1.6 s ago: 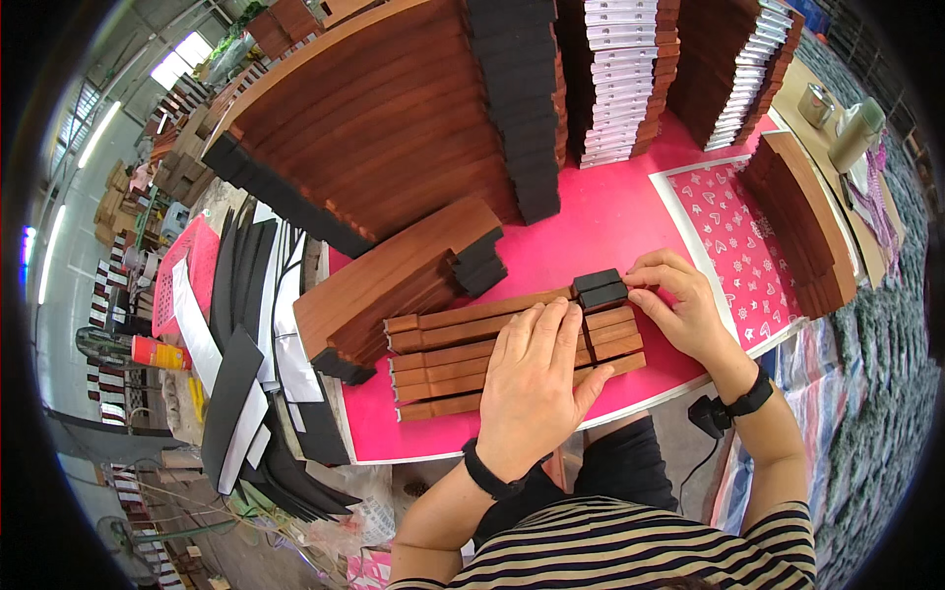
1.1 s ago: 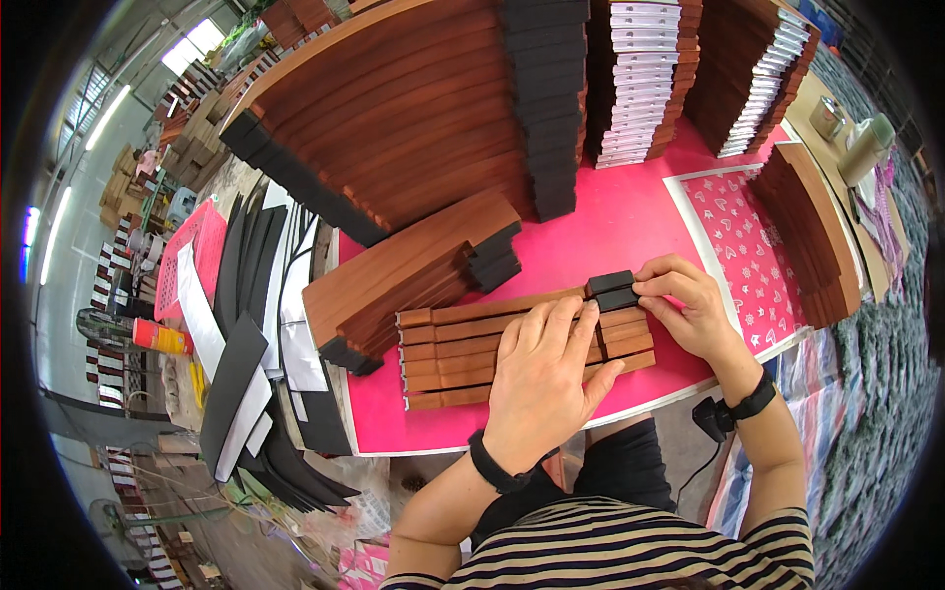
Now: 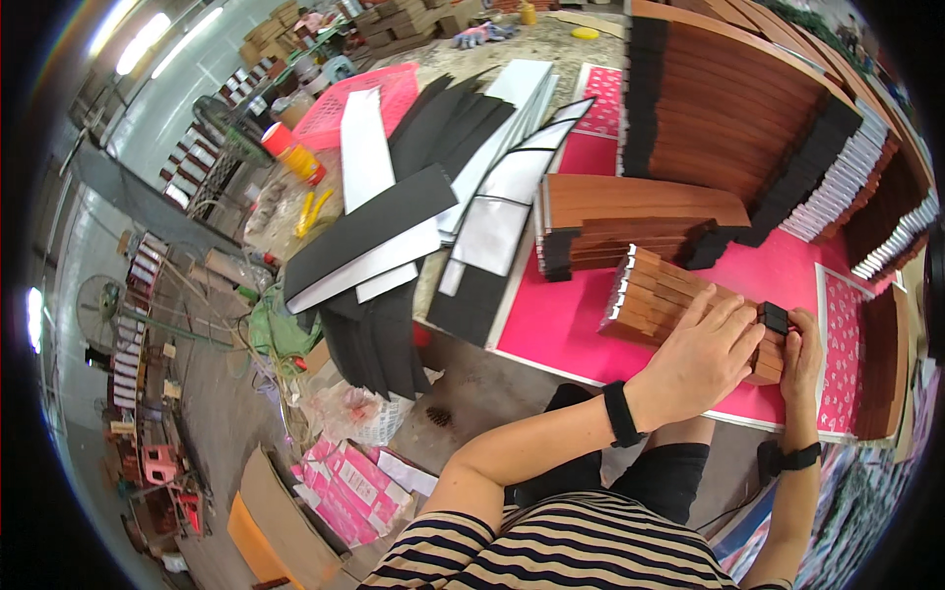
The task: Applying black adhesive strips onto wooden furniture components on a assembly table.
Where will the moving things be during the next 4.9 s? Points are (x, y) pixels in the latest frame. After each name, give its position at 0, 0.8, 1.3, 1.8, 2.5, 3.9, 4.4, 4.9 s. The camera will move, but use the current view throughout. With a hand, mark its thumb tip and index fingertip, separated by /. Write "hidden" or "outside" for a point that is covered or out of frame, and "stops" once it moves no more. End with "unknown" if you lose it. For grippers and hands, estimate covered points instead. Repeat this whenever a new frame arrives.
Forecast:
wooden slat: (688, 299) (688, 299) (688, 299) (688, 299) (688, 299) (681, 319) hidden hidden
wooden slat: (682, 310) (682, 310) (682, 310) (682, 310) (682, 310) (676, 332) stops
wooden slat: (675, 320) (675, 320) (675, 320) (675, 320) (675, 320) (667, 343) stops
wooden slat: (667, 332) (667, 332) (667, 332) (667, 332) (667, 332) (660, 354) stops
black adhesive sheet with white backing squares: (499, 224) (513, 210) (517, 205) (520, 206) (512, 205) stops
small black adhesive strip: hidden hidden hidden hidden (514, 300) (756, 342) stops
left hand: (743, 369)/(758, 321) (498, 271)/(461, 252) (491, 270)/(491, 241) (488, 273)/(498, 255) (487, 292)/(465, 247) (731, 404)/(735, 344) unknown
right hand: (793, 330)/(792, 315) (594, 385)/(586, 369) (517, 291)/(494, 270) (515, 294)/(507, 280) (508, 308)/(514, 292) (766, 355)/(775, 346) stops

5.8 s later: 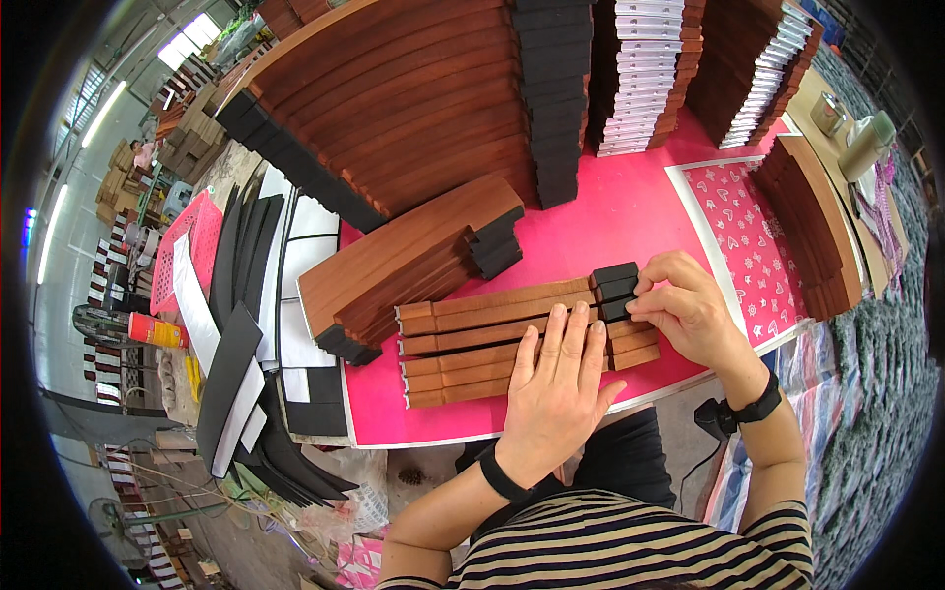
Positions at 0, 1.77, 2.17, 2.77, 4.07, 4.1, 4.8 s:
black adhesive sheet with white backing squares: (307, 319) (307, 319) (307, 319) (311, 279) (323, 316) (319, 322) (313, 316)
left hand: (622, 384)/(597, 326) (580, 291)/(571, 255) (438, 305)/(384, 276) (376, 331)/(352, 324) (322, 400)/(321, 380) (321, 406)/(319, 388) (315, 421)/(312, 402)

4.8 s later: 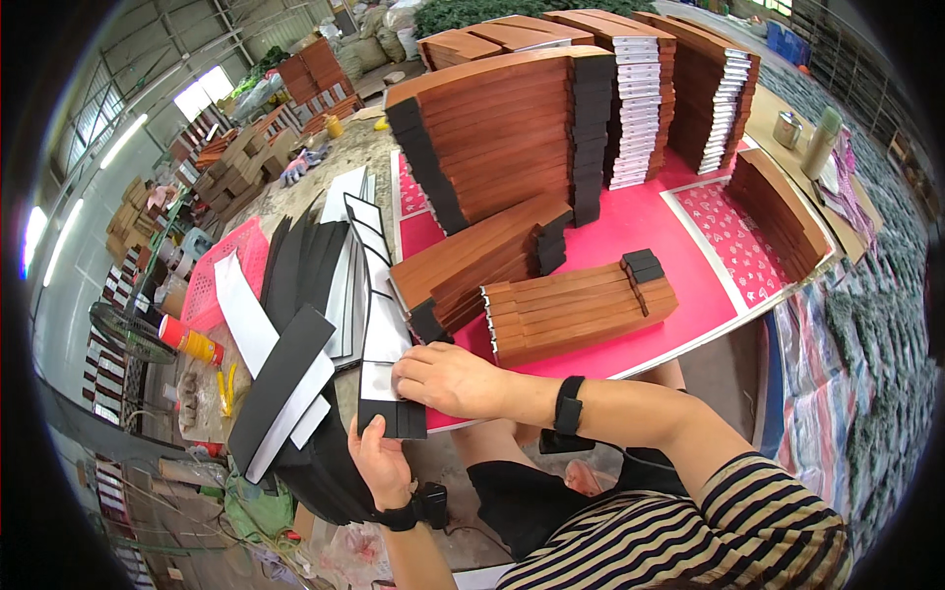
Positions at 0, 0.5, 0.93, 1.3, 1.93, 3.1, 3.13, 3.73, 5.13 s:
wooden slat: (579, 322) (579, 322) (579, 322) (563, 335) stops
wooden slat: (582, 333) (582, 333) (582, 333) (563, 346) (564, 349) (567, 341) stops
small black adhesive strip: hidden (621, 315) (683, 280) (656, 287) (660, 282) (646, 335) (646, 335) (647, 293) (643, 296)
left hand: (375, 420)/(373, 402) (529, 397)/(520, 366) (634, 344)/(620, 302) (629, 354)/(620, 314) (630, 357)/(624, 316) (640, 349)/(622, 332) (640, 348)/(623, 332) (632, 347)/(623, 322) (633, 348)/(623, 323)
right hand: (415, 402)/(405, 390) (619, 331)/(605, 301) (680, 300)/(685, 278) (667, 298)/(667, 283) (667, 294)/(673, 279) (655, 354)/(653, 329) (656, 354)/(654, 328) (660, 308)/(663, 292) (654, 305)/(656, 294)

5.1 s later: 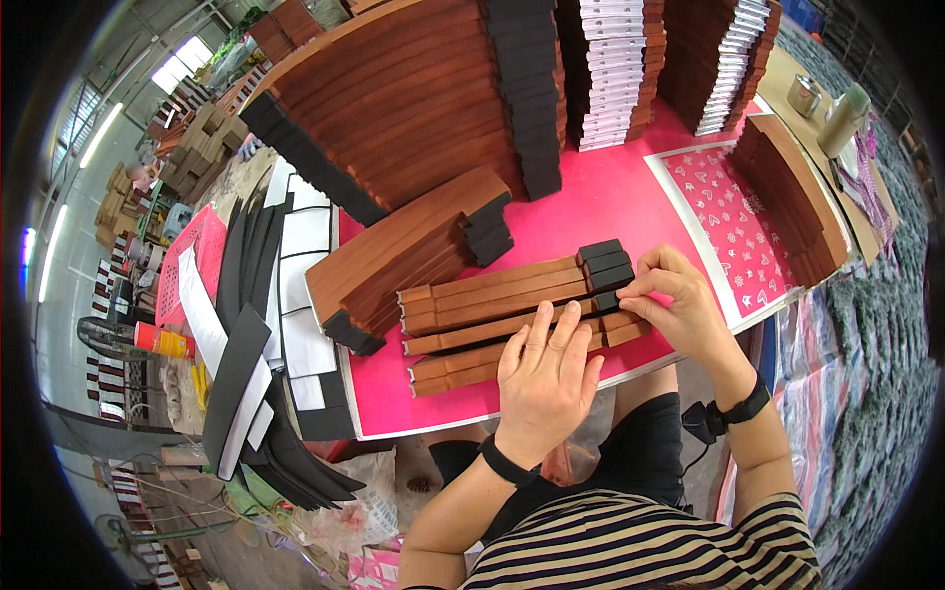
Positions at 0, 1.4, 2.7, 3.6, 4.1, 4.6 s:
wooden slat: (502, 353) (502, 353) (502, 353) (519, 333) hidden hidden
small black adhesive strip: hidden hidden (597, 334) (620, 305) stops
left hand: (594, 356)/(583, 328) (342, 396)/(306, 387) (377, 436)/(349, 417) (600, 382)/(583, 336) unknown
right hand: (626, 305)/(629, 293) (374, 399)/(356, 388) (621, 334)/(612, 308) (636, 314)/(640, 302) stops

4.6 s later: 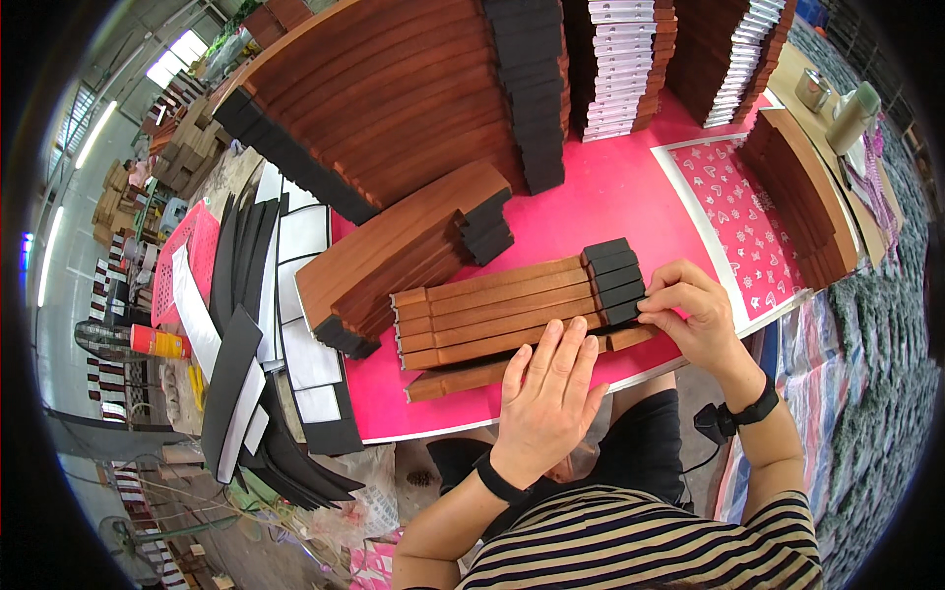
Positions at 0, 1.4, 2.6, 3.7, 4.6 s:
black adhesive sheet with white backing squares: (304, 322) (304, 322) (316, 339) (313, 346) (302, 339)
small black adhesive strip: hidden hidden hidden (389, 407) (618, 367)
right hand: (640, 317)/(648, 305) (662, 306)/(659, 292) (375, 402)/(365, 395) (390, 415)/(384, 400) (621, 369)/(606, 351)

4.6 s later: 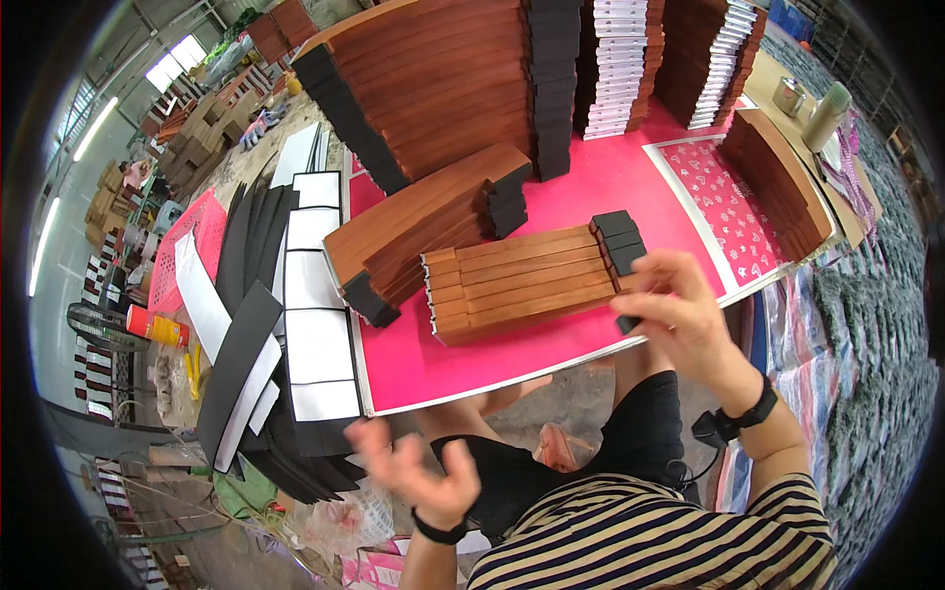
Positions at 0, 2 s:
small black adhesive strip: (629, 320) (629, 298)
right hand: (630, 326)/(618, 300) (638, 315)/(648, 296)

